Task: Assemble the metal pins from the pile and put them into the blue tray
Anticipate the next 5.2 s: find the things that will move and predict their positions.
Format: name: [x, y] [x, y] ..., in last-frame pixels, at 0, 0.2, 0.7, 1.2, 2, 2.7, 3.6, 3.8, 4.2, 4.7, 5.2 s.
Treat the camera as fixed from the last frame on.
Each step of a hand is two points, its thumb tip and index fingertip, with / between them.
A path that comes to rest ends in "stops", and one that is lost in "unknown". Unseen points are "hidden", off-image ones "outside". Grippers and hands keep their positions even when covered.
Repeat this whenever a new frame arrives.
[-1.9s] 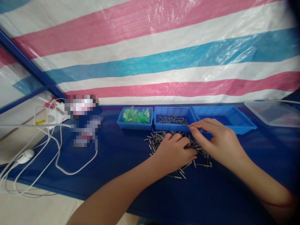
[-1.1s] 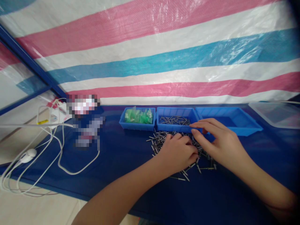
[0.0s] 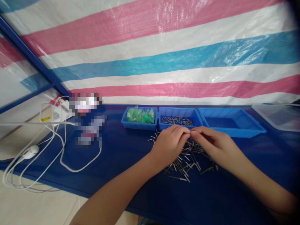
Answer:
left hand: [190, 135]/[191, 135] [188, 134]/[188, 130] [188, 133]/[188, 130] [186, 131]/[188, 134] [207, 161]/[210, 158] [194, 152]/[191, 149] [185, 133]/[185, 134] [184, 134]/[187, 133] [187, 136]/[189, 137] [183, 138]/[184, 133] [203, 164]/[201, 160]
right hand: [192, 135]/[186, 134] [190, 136]/[184, 137] [191, 134]/[189, 133] [192, 135]/[190, 130] [207, 123]/[203, 115] [196, 132]/[192, 129] [188, 137]/[184, 138] [188, 136]/[188, 135] [190, 139]/[190, 137] [187, 117]/[184, 112] [199, 127]/[194, 123]

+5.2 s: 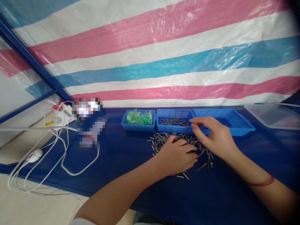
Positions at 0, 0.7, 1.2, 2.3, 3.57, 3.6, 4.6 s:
left hand: [198, 162]/[197, 159] [217, 182]/[212, 172] [196, 162]/[197, 161] [184, 138]/[184, 140] [186, 138]/[184, 136] [185, 137]/[183, 135] [186, 144]/[188, 144]
right hand: [193, 128]/[189, 124] [193, 129]/[189, 126] [198, 126]/[193, 124] [190, 134]/[188, 133] [191, 136]/[187, 133] [191, 136]/[187, 133] [197, 122]/[193, 122]

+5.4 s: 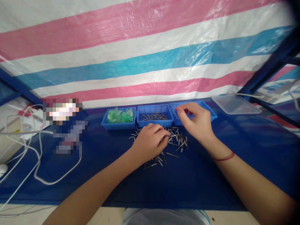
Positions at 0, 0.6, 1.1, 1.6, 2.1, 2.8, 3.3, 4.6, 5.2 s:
left hand: [168, 138]/[169, 137] [178, 134]/[178, 136] [180, 134]/[181, 135] [176, 136]/[175, 138] [153, 136]/[153, 136] [155, 139]/[155, 137] [152, 133]/[151, 133] [167, 143]/[170, 143] [169, 139]/[169, 137]
right hand: [179, 109]/[176, 114] [176, 114]/[174, 117] [175, 117]/[172, 120] [178, 113]/[175, 117] [155, 134]/[154, 134] [156, 136]/[151, 135] [159, 131]/[155, 130] [167, 124]/[163, 124] [167, 124]/[163, 123]

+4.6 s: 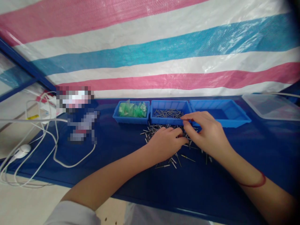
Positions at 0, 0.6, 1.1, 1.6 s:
left hand: [183, 143]/[185, 143] [185, 139]/[184, 136] [185, 140]/[184, 138] [172, 128]/[172, 129]
right hand: [185, 123]/[181, 122] [186, 123]/[181, 122] [184, 123]/[180, 123] [176, 131]/[174, 136]

